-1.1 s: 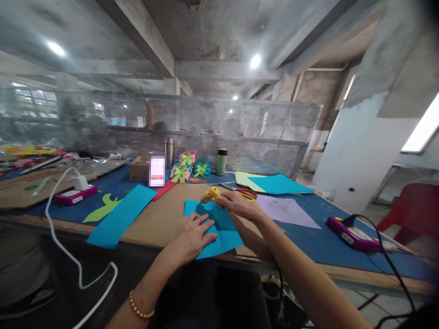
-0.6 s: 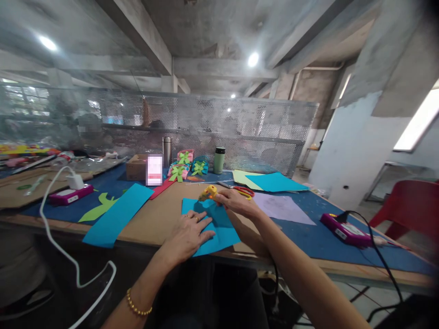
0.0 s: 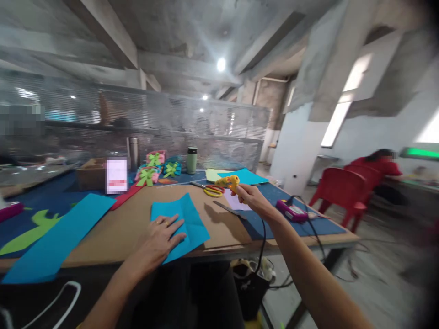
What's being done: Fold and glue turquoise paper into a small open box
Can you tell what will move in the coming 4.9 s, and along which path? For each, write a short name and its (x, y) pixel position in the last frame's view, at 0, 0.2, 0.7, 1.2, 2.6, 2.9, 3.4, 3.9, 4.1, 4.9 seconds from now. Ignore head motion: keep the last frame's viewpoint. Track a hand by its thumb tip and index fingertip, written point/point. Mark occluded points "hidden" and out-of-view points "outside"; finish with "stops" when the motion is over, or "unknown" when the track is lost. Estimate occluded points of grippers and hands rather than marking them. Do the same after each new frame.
creased turquoise paper sheet: (181, 226) (183, 225) (185, 224) (184, 224) (171, 231) stops
yellow hot glue gun: (233, 185) (258, 187) (255, 202) (258, 205) stops
left hand: (185, 234)/(186, 222) (184, 235)/(186, 223) (187, 233)/(186, 221) (187, 232)/(187, 220) (172, 208)/(173, 207) (172, 208)/(176, 205) (172, 208)/(177, 204) (173, 208)/(177, 204) (175, 208)/(178, 204) (179, 212)/(177, 205)
right hand: (236, 186)/(235, 197) (257, 188)/(254, 198) (255, 203)/(257, 202) (191, 203)/(198, 212) (174, 218)/(177, 217) (177, 218)/(178, 215) (180, 235)/(170, 232) (188, 238)/(176, 233) (189, 237)/(176, 233) (178, 211)/(171, 204)

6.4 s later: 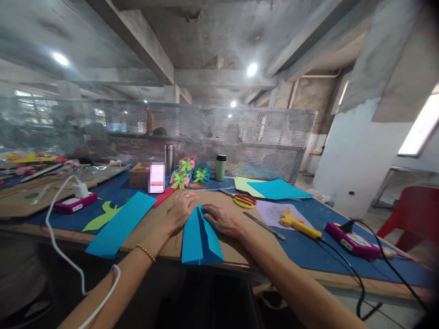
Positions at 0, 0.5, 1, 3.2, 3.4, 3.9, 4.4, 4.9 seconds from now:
creased turquoise paper sheet: (200, 237) (202, 240) (204, 243) (207, 238) (212, 241) (218, 242) stops
yellow hot glue gun: (298, 225) (298, 225) (298, 225) (297, 208) (274, 203) (215, 191) (216, 196) (213, 196)
left hand: (196, 198)/(200, 199) (208, 226)/(205, 224) (209, 234)/(206, 221) (198, 225)/(209, 215) (206, 233)/(215, 219) (213, 241)/(218, 222) (214, 238)/(215, 228) (214, 238)/(215, 228)
right hand: (204, 215)/(199, 211) (204, 220)/(199, 215) (205, 213)/(200, 213) (297, 217)/(298, 218) unknown

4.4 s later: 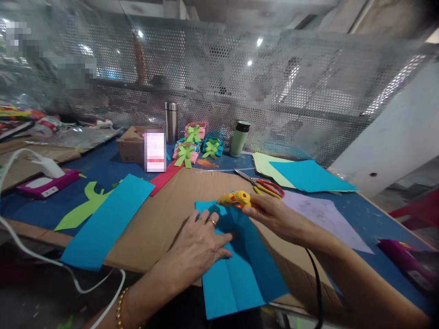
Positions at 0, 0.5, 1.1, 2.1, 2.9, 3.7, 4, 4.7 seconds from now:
creased turquoise paper sheet: (239, 256) (239, 255) (240, 256) (238, 255) (229, 258) (226, 255) (225, 255) (223, 255)
yellow hot glue gun: (241, 200) (238, 201) (239, 202) (242, 199) (341, 224) (345, 232) stops
left hand: (232, 252)/(232, 234) (231, 251)/(233, 234) (232, 251)/(236, 232) (231, 250)/(234, 231) (224, 245)/(232, 234) (223, 243)/(219, 231) (212, 233)/(215, 233) (219, 220)/(221, 215)
right hand: (242, 208)/(250, 214) (239, 208)/(248, 215) (241, 210)/(250, 216) (244, 207)/(251, 213) (339, 233)/(342, 235) (226, 221)/(216, 219) (226, 222)/(219, 218) (225, 222)/(220, 216)

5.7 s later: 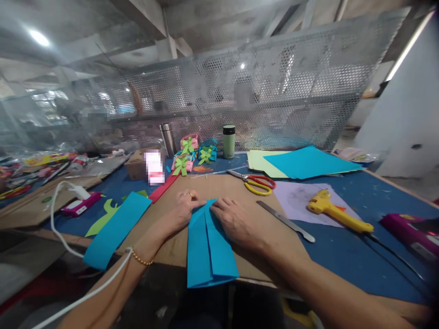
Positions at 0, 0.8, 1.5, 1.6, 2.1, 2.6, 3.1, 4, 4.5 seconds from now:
creased turquoise paper sheet: (209, 243) (210, 247) (209, 243) (207, 240) (211, 244) (207, 239) (210, 238) (205, 232) (203, 233)
left hand: (201, 204)/(209, 202) (201, 205)/(208, 204) (192, 196)/(204, 187) (192, 197)/(204, 190) (206, 212)/(214, 205) (198, 229)/(204, 211) (202, 281)/(209, 223) (187, 246)/(202, 220) (194, 268)/(206, 226)
right hand: (215, 215)/(212, 213) (219, 221)/(217, 225) (222, 217)/(219, 224) (225, 218)/(220, 224) (220, 220)/(213, 221) (218, 222)/(214, 223) (219, 220)/(213, 219) (217, 231)/(214, 229) (217, 230)/(214, 229)

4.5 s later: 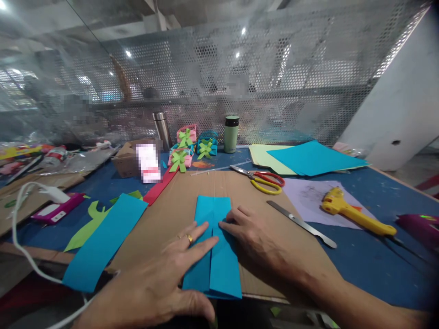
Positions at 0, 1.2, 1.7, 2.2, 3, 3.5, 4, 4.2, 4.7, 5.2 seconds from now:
creased turquoise paper sheet: (213, 244) (220, 250) (222, 258) (223, 257) (225, 244) (216, 249) (219, 249) (221, 250) (222, 240) (222, 236)
left hand: (207, 292)/(218, 237) (219, 197)/(213, 197) (225, 202)/(219, 207) (226, 205)/(220, 211) (226, 206)/(220, 208) (209, 203)/(214, 193) (203, 204)/(211, 209) (202, 207)/(210, 210) (210, 210)/(210, 210) (214, 210)/(210, 210)

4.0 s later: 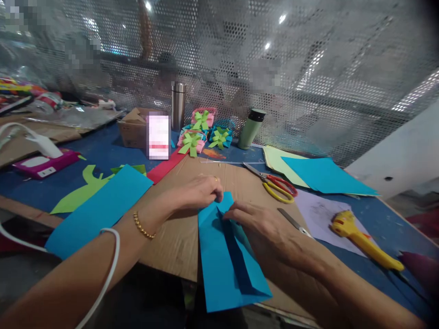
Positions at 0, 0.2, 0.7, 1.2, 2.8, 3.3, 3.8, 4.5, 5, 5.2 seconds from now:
creased turquoise paper sheet: (228, 249) (230, 250) (232, 241) (231, 236) (232, 223) (233, 224) (227, 236) (238, 211) (232, 215) (228, 223)
left hand: (214, 197)/(221, 204) (212, 199)/(220, 205) (222, 205)/(221, 205) (225, 206)/(221, 205) (217, 195)/(218, 202) (212, 214)/(225, 222) (210, 218)/(218, 227) (222, 199)/(202, 206) (210, 207)/(209, 205) (213, 206)/(212, 207)
right hand: (237, 224)/(222, 223) (239, 217)/(224, 218) (247, 215)/(236, 209) (240, 220)/(234, 210) (224, 214)/(230, 207) (224, 213)/(232, 206) (225, 210)/(232, 207) (224, 213)/(230, 206) stops

